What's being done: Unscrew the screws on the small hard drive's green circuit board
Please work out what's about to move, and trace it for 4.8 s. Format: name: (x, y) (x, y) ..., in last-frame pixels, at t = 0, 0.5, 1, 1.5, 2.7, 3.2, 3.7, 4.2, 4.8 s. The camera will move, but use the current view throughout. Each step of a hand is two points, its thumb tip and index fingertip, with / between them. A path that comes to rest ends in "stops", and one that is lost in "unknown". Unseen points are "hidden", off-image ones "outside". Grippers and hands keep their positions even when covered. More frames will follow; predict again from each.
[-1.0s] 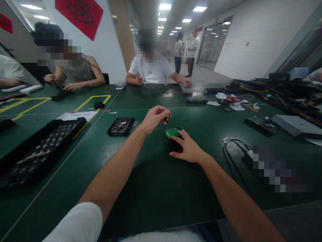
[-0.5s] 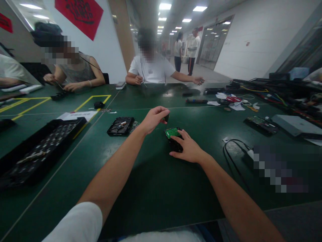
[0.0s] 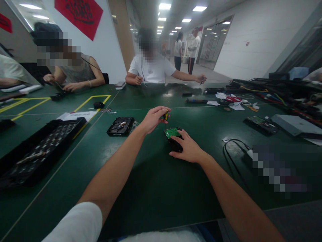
left hand: (168, 109)/(170, 111) (167, 108)/(170, 109) (168, 108)/(169, 110) (170, 111)/(168, 111) (173, 114)/(171, 114) (171, 114)/(169, 110) stops

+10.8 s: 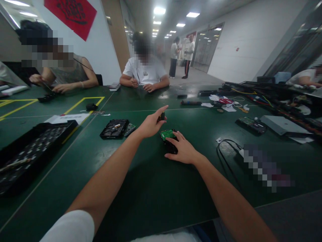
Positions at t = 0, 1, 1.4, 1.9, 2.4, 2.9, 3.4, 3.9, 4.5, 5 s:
left hand: (165, 121)/(168, 106) (165, 123)/(169, 106) (164, 122)/(167, 105) (164, 122)/(167, 105) (166, 123)/(167, 108) (166, 123)/(167, 108) (165, 124)/(167, 108) (166, 124)/(162, 109) (167, 124)/(168, 113) (162, 121)/(168, 110)

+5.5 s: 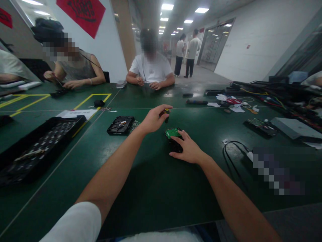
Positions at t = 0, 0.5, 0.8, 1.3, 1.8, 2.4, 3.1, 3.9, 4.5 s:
left hand: (168, 115)/(173, 108) (172, 115)/(172, 112) (171, 114)/(172, 110) (170, 110)/(173, 109) (173, 114)/(169, 112) stops

